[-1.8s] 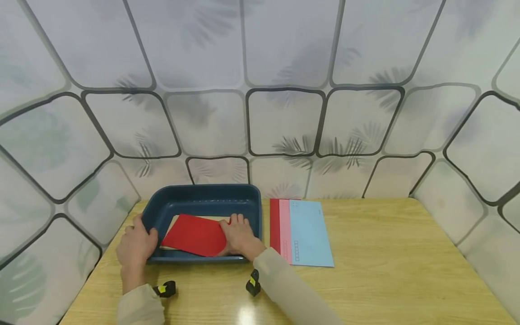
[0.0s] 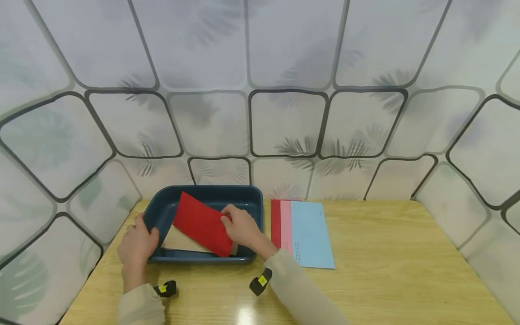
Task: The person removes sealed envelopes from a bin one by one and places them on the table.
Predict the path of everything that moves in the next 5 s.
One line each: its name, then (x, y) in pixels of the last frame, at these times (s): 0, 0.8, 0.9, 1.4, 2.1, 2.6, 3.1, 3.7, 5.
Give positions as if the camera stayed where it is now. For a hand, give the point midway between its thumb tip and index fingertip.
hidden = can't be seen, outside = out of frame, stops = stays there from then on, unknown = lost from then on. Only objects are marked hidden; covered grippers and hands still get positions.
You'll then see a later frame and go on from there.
red envelope: (205, 224) (217, 206) (219, 205) (232, 208) (256, 202) (266, 201) (291, 197) (290, 200) (308, 207)
right hand: (221, 217) (238, 214) (239, 215) (245, 224) (265, 214) (276, 213) (292, 217) (296, 217) (318, 210)

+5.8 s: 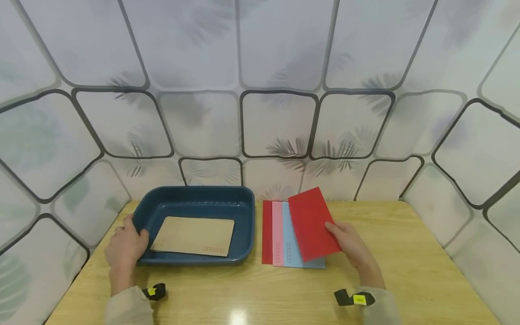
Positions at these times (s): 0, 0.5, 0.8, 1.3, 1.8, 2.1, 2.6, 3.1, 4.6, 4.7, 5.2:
red envelope: (313, 224) (318, 226) (315, 229) (315, 229) (316, 233) (314, 234) stops
right hand: (323, 225) (325, 226) (324, 229) (326, 232) (331, 242) (331, 244) (330, 245) (330, 246) (332, 249) (333, 249) (336, 249)

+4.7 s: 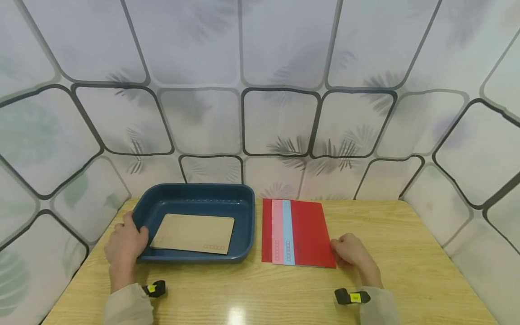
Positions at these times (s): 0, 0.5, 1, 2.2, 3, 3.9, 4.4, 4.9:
right hand: (333, 248) (336, 248) (335, 248) (336, 246) (333, 244) (325, 238) (295, 230) (253, 229)

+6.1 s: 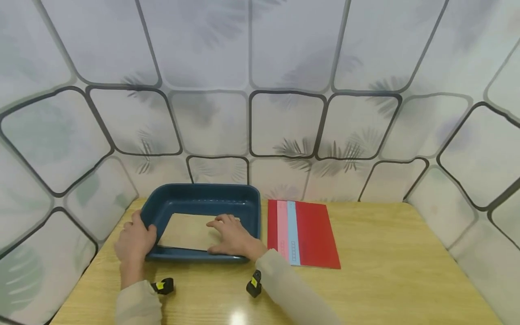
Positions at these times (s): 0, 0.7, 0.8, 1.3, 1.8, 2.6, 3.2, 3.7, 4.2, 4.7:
brown paper envelope: (199, 232) (201, 232) (201, 232) (200, 232) (200, 233) (195, 233) (198, 229) (201, 220) (201, 215) (209, 207)
right hand: (207, 237) (214, 242) (214, 242) (213, 241) (215, 236) (218, 223) (220, 219) (221, 214) (224, 211) (235, 214)

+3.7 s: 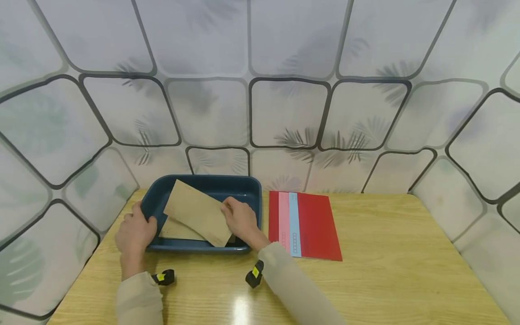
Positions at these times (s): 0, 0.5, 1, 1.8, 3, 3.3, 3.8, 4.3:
brown paper envelope: (202, 213) (201, 207) (208, 200) (234, 187) (261, 196) (269, 196) (290, 199) (308, 198)
right hand: (221, 207) (224, 204) (236, 207) (254, 205) (280, 208) (286, 213) (305, 216) (322, 215)

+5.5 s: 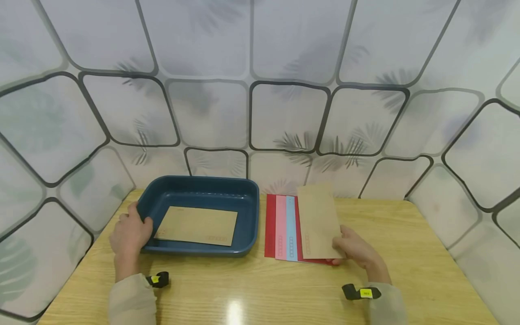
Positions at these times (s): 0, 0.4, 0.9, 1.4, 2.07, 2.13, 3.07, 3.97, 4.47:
brown paper envelope: (319, 222) (326, 223) (329, 225) (325, 228) stops
right hand: (330, 237) (336, 239) (340, 241) (337, 243) (343, 244) (343, 244) (349, 240) (343, 242) (340, 241)

